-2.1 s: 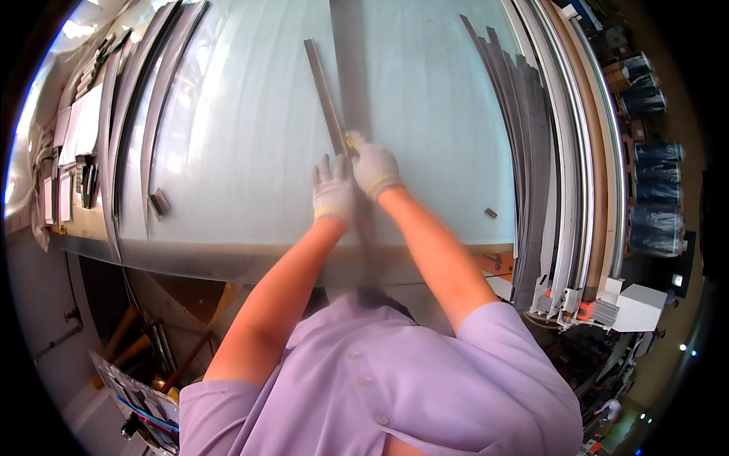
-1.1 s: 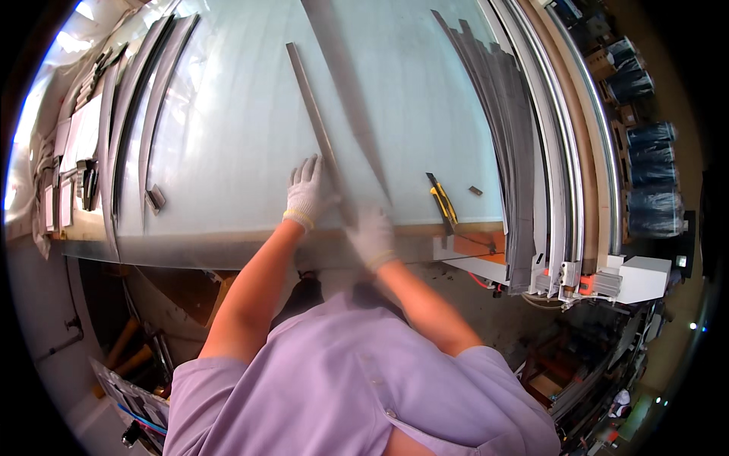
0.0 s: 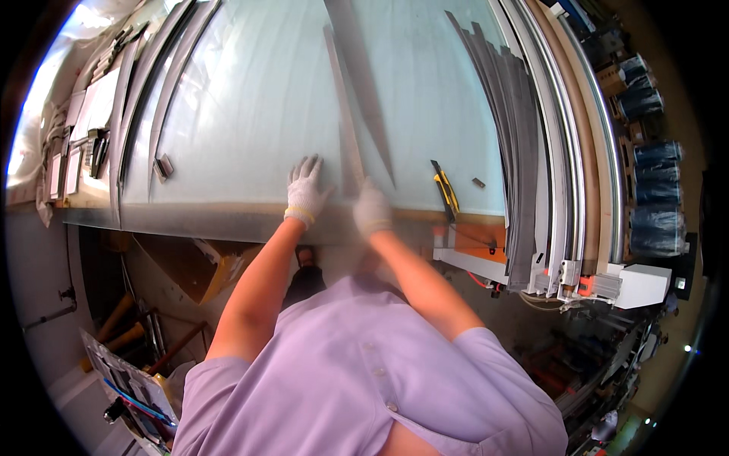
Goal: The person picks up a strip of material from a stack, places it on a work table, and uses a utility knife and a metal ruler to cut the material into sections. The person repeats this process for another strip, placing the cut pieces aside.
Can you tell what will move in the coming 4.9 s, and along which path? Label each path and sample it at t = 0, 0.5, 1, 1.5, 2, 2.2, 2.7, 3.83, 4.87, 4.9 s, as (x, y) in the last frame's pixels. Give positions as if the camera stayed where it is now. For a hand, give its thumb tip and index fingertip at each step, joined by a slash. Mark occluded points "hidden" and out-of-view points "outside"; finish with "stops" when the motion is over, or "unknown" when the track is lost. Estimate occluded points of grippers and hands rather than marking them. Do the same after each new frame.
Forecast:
yellow and black utility knife: (445, 189) (445, 189) (445, 189) (445, 189) (445, 189) (445, 189) (424, 176) (413, 187) stops
gray tapered strip: (362, 78) (362, 78) (362, 78) (362, 78) (362, 78) (362, 78) (362, 78) (223, 44) (162, 89) (162, 91)
small gray triangular offcut: (345, 171) (348, 160) (298, 175) (296, 182) hidden hidden hidden hidden hidden hidden
left hand: (330, 187)/(319, 158) (353, 178)/(336, 149) (282, 208)/(280, 187) (280, 203)/(287, 189) (274, 253)/(271, 231) (233, 274)/(232, 260) (228, 211)/(214, 191) (228, 86)/(225, 72) (166, 153)/(157, 148) (166, 155)/(157, 151)
right hand: (362, 195)/(367, 181) (377, 187)/(373, 180) (373, 182)/(370, 181) (356, 195)/(366, 177) (371, 195)/(374, 179) (406, 189)/(414, 175) (426, 183)/(430, 170) (409, 194)/(419, 178) (411, 200)/(425, 187) (410, 199)/(424, 187)

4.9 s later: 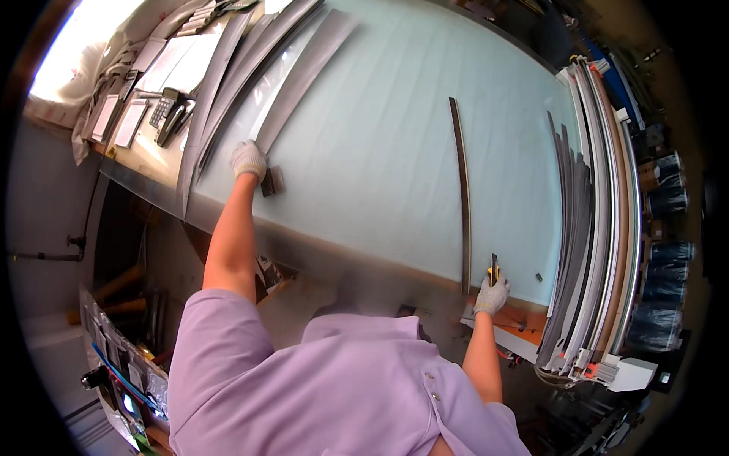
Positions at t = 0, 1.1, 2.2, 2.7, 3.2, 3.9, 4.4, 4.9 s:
yellow and black utility knife: (493, 275) (516, 277) stops
gray tapered strip: (292, 91) (367, 100) stops
gray tapered strip: hidden hidden (571, 247) (525, 234) (573, 159) (589, 230) (565, 199) (511, 243)
left hand: (261, 158)/(251, 148) (439, 245)/(448, 221) (441, 241)/(445, 220) (498, 188)/(487, 169) unknown
right hand: (487, 279)/(500, 271) (541, 311)/(554, 313) (552, 279)/(569, 277) (524, 300)/(550, 271) (524, 241)/(555, 202) (513, 255)/(535, 228) (493, 259)/(518, 233) (524, 312)/(551, 294)

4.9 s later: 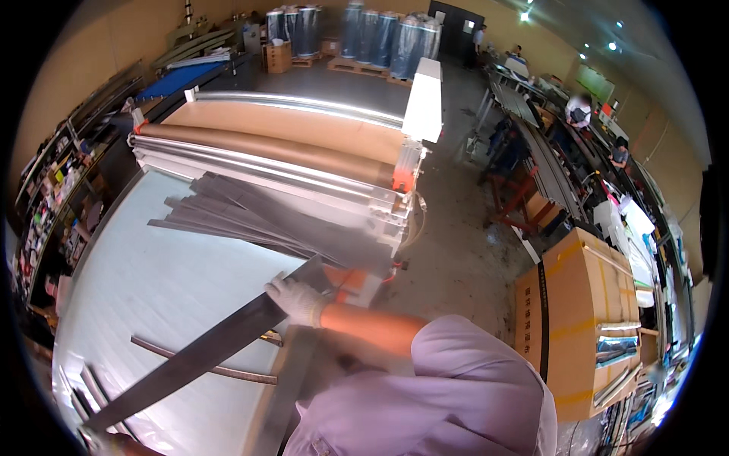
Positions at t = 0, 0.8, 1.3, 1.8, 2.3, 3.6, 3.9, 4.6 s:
gray tapered strip: (205, 353) (277, 362) (279, 357) (270, 340) (281, 336) (271, 340) stops
right hand: (292, 315)/(271, 283) (298, 301)/(274, 289) (297, 305)/(272, 292) (294, 313)/(270, 277) (314, 256)/(326, 227) (310, 256)/(329, 223) stops

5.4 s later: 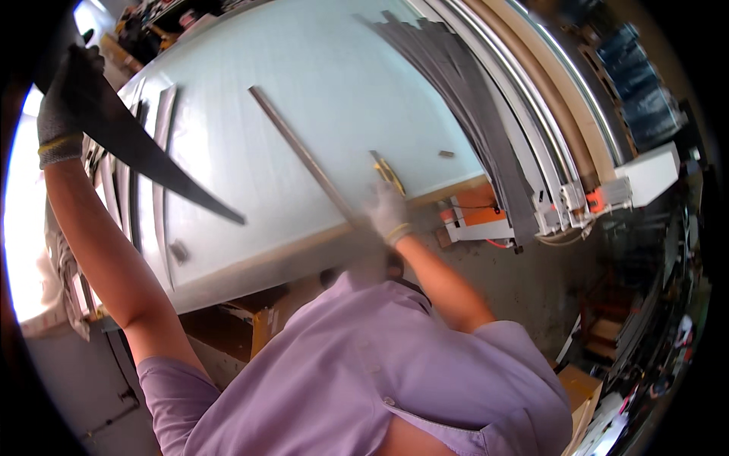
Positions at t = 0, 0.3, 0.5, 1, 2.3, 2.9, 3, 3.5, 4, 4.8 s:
long metal ruler: (304, 156) (304, 156) (322, 148) (373, 132) stops
gray tapered strip: (128, 139) (145, 183) (162, 210) (223, 192) (322, 177) (303, 134) (299, 132) (293, 122) (289, 113) (291, 105)
left hand: (74, 65)/(92, 49) (63, 150)/(79, 126) (91, 182)/(103, 164) (139, 166)/(151, 152) (290, 137)/(300, 139) (305, 154)/(301, 146) (300, 153)/(297, 144) (296, 149)/(290, 128) (291, 143)/(285, 116) (295, 131)/(289, 110)
right hand: (362, 200)/(373, 185) (331, 193)/(335, 176) (355, 178)/(353, 166) (374, 180)/(380, 167) (400, 278)/(410, 269) (348, 221)/(352, 211) (341, 215)/(345, 204) (328, 198)/(331, 193) (320, 187)/(325, 182) (317, 182)/(324, 179)

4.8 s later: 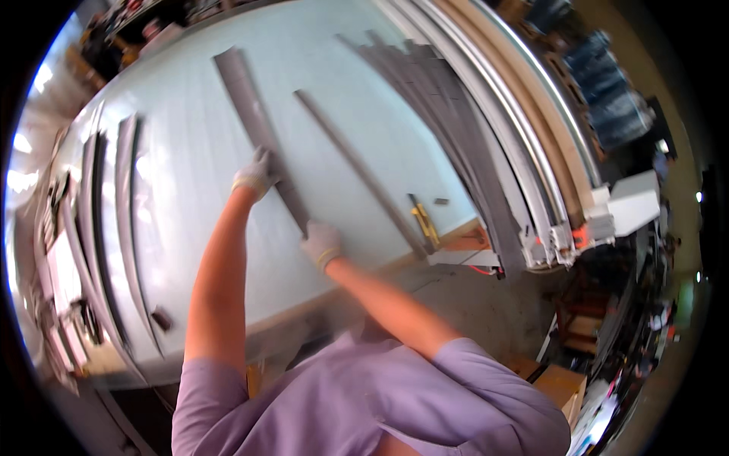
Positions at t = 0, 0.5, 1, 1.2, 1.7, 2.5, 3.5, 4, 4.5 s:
long metal ruler: (359, 169) (359, 169) (362, 182) (387, 223) (351, 273) (283, 220) stops
gray tapered strip: (268, 146) (272, 155) (272, 163) (274, 163) (273, 165) (273, 170) (275, 181) stops
right hand: (304, 236)/(311, 231) (303, 241)/(317, 233) (401, 258)/(408, 242) (431, 310)/(441, 299) (435, 333)/(442, 328) (335, 283)/(344, 273) (336, 290)/(341, 282) stops

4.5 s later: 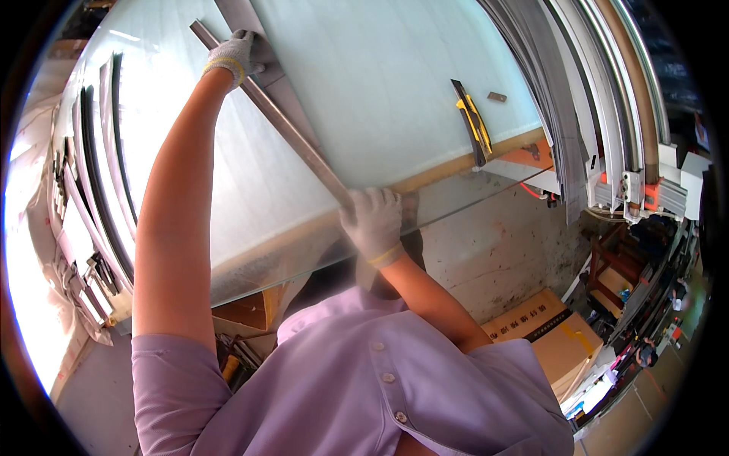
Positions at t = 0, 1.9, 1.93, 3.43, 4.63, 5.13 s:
long metal ruler: (279, 121) (281, 119) (281, 119) (269, 99) (275, 104) (269, 97)
yellow and black utility knife: (473, 121) (473, 121) (473, 121) (316, 71) (345, 179) (292, 79)
left hand: (257, 65)/(250, 33) (258, 66)/(250, 35) (258, 66)/(250, 35) (309, 156)/(275, 110) (315, 158)/(276, 107) (317, 159)/(278, 106)
right hand: (347, 208)/(353, 194) (345, 208)/(356, 198) (345, 208)/(355, 198) (326, 86)/(320, 60) (371, 202)/(354, 172) (304, 92)/(287, 66)

